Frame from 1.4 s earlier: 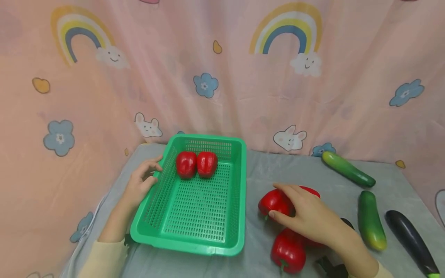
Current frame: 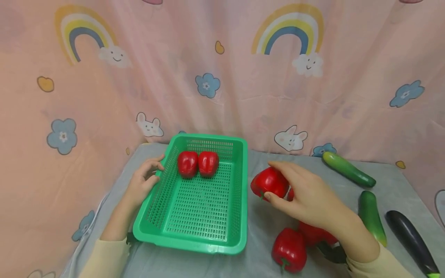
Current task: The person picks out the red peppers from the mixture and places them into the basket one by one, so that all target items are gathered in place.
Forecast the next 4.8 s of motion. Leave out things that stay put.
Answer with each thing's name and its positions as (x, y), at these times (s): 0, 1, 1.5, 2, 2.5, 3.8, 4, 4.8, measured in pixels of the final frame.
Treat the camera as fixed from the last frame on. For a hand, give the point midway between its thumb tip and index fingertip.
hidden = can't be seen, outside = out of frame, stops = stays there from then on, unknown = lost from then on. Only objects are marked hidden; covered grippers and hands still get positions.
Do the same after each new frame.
red bell pepper: (270, 184) (245, 174) (232, 171) (218, 169) (206, 168) (183, 164) (181, 165) (178, 174)
right hand: (273, 180) (248, 171) (234, 168) (220, 167) (209, 167) (185, 161) (183, 162) (180, 172)

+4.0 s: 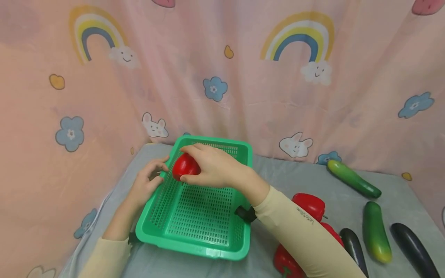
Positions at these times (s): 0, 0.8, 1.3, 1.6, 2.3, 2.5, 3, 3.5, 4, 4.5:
red bell pepper: (186, 168) (182, 176) (183, 186) (183, 191) (185, 189) stops
right hand: (189, 165) (184, 174) (185, 184) (185, 189) (187, 188) (187, 187) (187, 186) (187, 185) (185, 178) (182, 175)

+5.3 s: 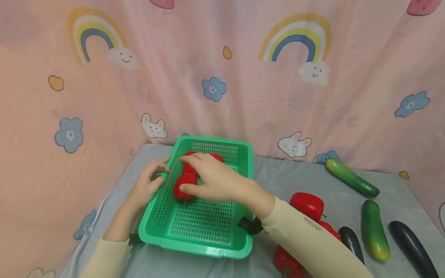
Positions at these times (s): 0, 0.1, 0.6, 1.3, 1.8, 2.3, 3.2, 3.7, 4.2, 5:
red bell pepper: (289, 262) (289, 262) (289, 262) (289, 262) (289, 262) (289, 262) (289, 262) (289, 262) (296, 257) (294, 258)
right hand: (189, 173) (192, 173) (208, 177) (234, 190) (249, 203) (271, 212) (288, 238) (290, 245) (294, 254) (290, 253)

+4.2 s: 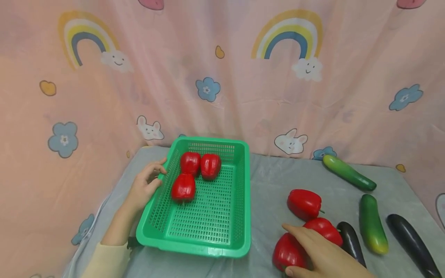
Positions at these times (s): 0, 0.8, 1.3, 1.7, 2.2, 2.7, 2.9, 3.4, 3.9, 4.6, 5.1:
red bell pepper: (290, 254) (287, 254) (286, 256) (283, 257) (284, 256) (284, 257) (283, 255) (282, 246) (282, 236) (271, 214) (260, 201)
right hand: (292, 251) (288, 250) (285, 252) (283, 256) (283, 252) (282, 255) (281, 255) (280, 244) (279, 232) (271, 212) (261, 198)

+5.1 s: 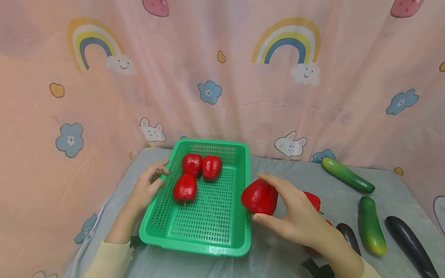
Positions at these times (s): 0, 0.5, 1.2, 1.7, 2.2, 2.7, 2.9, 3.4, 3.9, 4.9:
red bell pepper: (260, 198) (246, 187) (232, 175) (220, 175) (213, 179) (210, 181) (208, 182) (209, 186) (209, 191) (207, 192)
right hand: (262, 198) (247, 186) (233, 172) (222, 171) (216, 174) (212, 176) (210, 178) (210, 182) (210, 188) (209, 191)

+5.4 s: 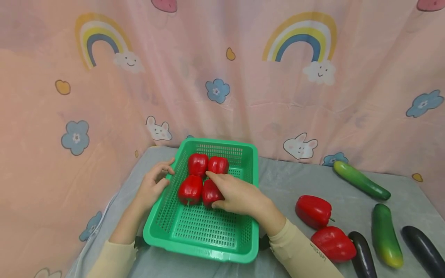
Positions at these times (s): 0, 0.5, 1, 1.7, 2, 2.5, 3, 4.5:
right hand: (215, 190) (216, 188) (215, 188) (215, 183) (215, 184) (229, 185) (253, 188) (309, 206)

